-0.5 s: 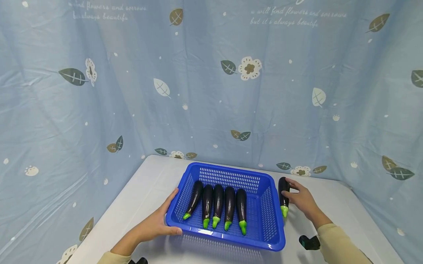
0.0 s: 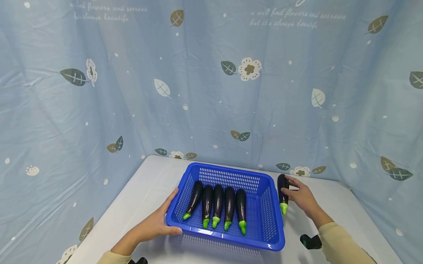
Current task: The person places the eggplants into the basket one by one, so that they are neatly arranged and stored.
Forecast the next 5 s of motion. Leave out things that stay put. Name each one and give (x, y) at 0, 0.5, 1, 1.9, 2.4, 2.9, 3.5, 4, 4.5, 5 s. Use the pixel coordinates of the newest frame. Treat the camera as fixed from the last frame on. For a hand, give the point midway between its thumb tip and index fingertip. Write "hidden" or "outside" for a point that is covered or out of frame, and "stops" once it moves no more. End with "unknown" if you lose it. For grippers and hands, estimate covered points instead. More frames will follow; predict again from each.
dark purple eggplant with green stem: (283, 192) (282, 188) (280, 184) (263, 183) (258, 189) (256, 194) (252, 198) (251, 201) (251, 203) (251, 206)
right hand: (285, 184) (284, 179) (282, 175) (264, 174) (258, 179) (255, 184) (250, 188) (249, 192) (247, 194) (247, 196)

